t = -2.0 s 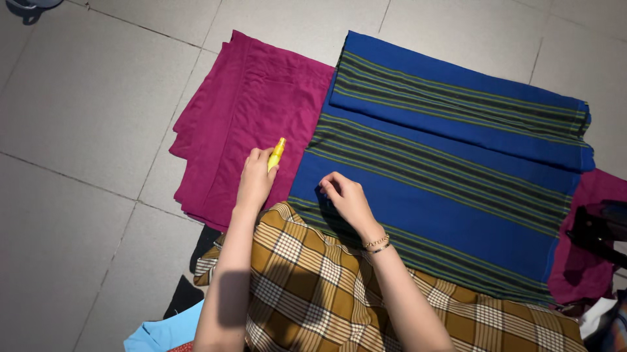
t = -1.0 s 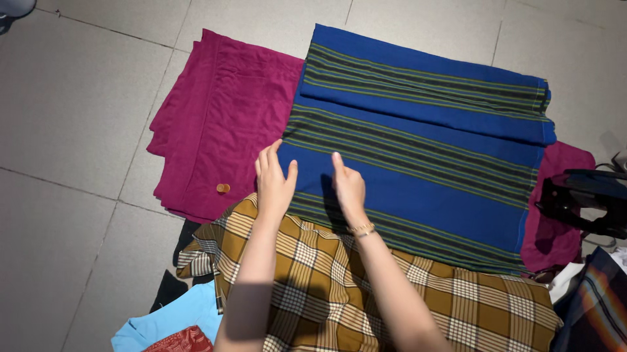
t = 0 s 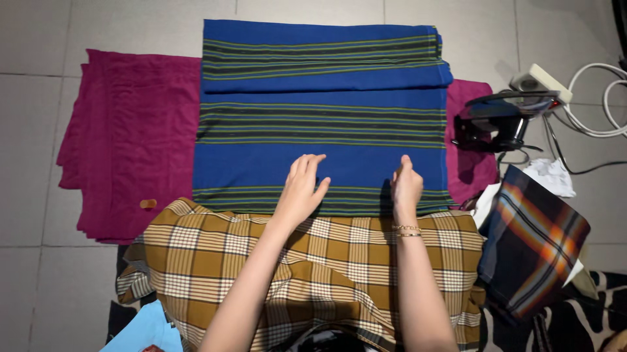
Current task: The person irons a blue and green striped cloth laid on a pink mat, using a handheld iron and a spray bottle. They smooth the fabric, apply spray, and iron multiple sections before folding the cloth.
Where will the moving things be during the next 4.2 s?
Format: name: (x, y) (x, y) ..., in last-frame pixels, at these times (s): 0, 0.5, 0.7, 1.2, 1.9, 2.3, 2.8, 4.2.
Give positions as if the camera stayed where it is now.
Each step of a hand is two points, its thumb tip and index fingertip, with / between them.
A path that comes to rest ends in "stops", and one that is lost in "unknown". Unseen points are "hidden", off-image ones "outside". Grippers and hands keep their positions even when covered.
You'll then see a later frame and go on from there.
small yellow spray bottle: hidden (339, 182) (358, 172) (311, 167) (241, 161) (198, 170) (193, 166) (193, 166)
black corded clothes iron: (505, 117) (505, 117) (505, 117) (505, 117) (505, 117) (505, 117) (505, 117) (465, 131)
left hand: (328, 179)/(322, 156) (331, 191)/(329, 166) (312, 186)/(308, 166) (330, 188)/(328, 170) (246, 172)/(237, 152) (201, 178)/(191, 165) (235, 169)/(227, 152) (390, 161)/(390, 139)
right hand: (408, 155)/(396, 177) (347, 164)/(333, 173) (367, 151)/(353, 177) (393, 157)/(381, 179) (259, 156)/(246, 148) (238, 161)/(227, 162) (308, 157)/(298, 162) (470, 137)/(478, 139)

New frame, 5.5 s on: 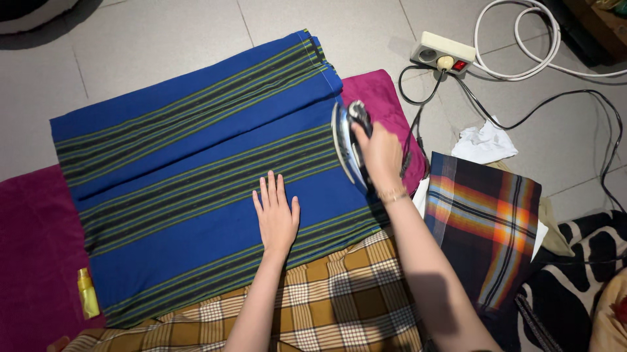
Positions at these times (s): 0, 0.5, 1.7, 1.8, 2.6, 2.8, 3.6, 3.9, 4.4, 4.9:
black corded clothes iron: (355, 145) (349, 196) (326, 173) (321, 179) (310, 201) (317, 177) (297, 184) (284, 217) (279, 168) (261, 154)
right hand: (353, 126)/(370, 135) (345, 191)/(359, 185) (324, 165)/(337, 163) (321, 170)/(334, 165) (312, 192)/(329, 183) (315, 154)/(335, 162) (295, 162)/(317, 167) (286, 214)/(302, 199) (278, 149)/(298, 150) (261, 132)/(288, 138)

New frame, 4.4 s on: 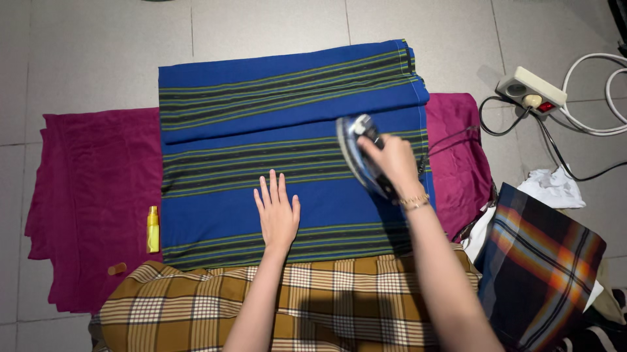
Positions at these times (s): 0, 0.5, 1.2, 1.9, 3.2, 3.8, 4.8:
black corded clothes iron: (366, 156) (355, 140) (338, 148) (334, 209) (329, 222) (317, 223) (306, 162)
left hand: (295, 197)/(279, 175) (294, 198)/(278, 175) (294, 195)/(272, 174) (284, 209)/(262, 187) (280, 239)/(258, 212) (266, 228)/(242, 198) (249, 217)/(229, 194)
right hand: (359, 139)/(374, 145) (347, 120)/(367, 132) (330, 133)/(349, 141) (326, 204)/(344, 201) (322, 216)/(340, 212) (306, 223)/(325, 217) (296, 144)/(318, 153)

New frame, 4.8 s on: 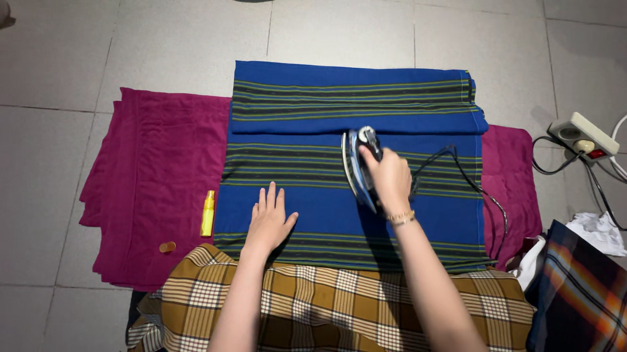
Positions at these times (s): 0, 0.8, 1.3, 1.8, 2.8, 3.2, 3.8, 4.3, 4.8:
black corded clothes iron: (363, 168) (344, 164) (336, 218) (342, 226) (331, 225) (315, 219) (304, 177) (294, 168) (275, 189)
left hand: (295, 212)/(279, 188) (286, 204)/(265, 186) (284, 202)/(266, 186) (284, 206)/(266, 188) (263, 210)/(244, 189) (240, 208)/(219, 189) (233, 203)/(215, 184) (232, 200)/(213, 184) (230, 199)/(209, 184)
right hand: (359, 149)/(376, 161) (335, 148)/(351, 161) (331, 218)/(350, 214) (332, 227)/(354, 225) (321, 223)/(339, 214) (305, 218)/(322, 214) (291, 164)/(313, 170) (282, 151)/(306, 156) (267, 186)/(288, 181)

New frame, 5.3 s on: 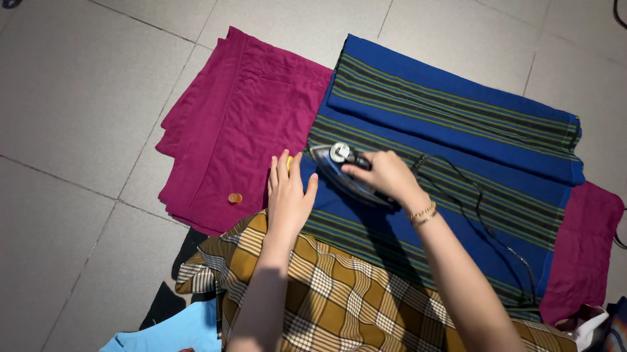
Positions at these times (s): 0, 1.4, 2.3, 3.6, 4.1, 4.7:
black corded clothes iron: (351, 174) (346, 195) (329, 219) (349, 229) (364, 207) (365, 161)
left hand: (314, 176)/(296, 153) (294, 169)/(281, 150) (280, 209)/(260, 188) (286, 208)/(266, 190) (289, 209)/(269, 188) (310, 176)/(289, 155)
right hand: (344, 168)/(360, 167) (338, 195)/(357, 192) (319, 224)/(332, 210) (343, 235)/(363, 231) (354, 197)/(371, 201) (360, 142)/(375, 151)

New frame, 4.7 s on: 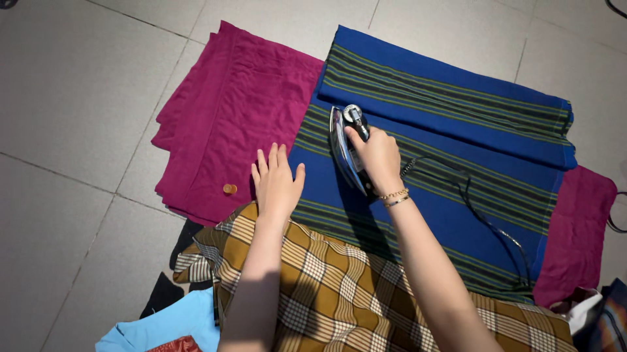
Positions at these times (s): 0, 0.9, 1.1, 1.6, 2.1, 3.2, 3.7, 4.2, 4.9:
black corded clothes iron: (352, 149) (327, 164) (330, 175) (335, 155) (357, 140) (353, 206) (371, 178) (365, 225) (398, 201)
left hand: (300, 165)/(279, 146) (300, 161)/(282, 144) (300, 161)/(282, 143) (301, 161)/(284, 143) (303, 162)/(287, 142) (307, 169)/(296, 147) (308, 174)/(303, 151) (311, 175)/(306, 152) (346, 182)/(340, 158)
right hand: (345, 130)/(362, 139) (320, 156)/(339, 160) (324, 171)/(346, 172) (327, 143)/(349, 152) (351, 125)/(368, 138) (345, 206)/(365, 209) (362, 165)/(378, 172) (357, 227)/(373, 221) (397, 193)/(412, 199)

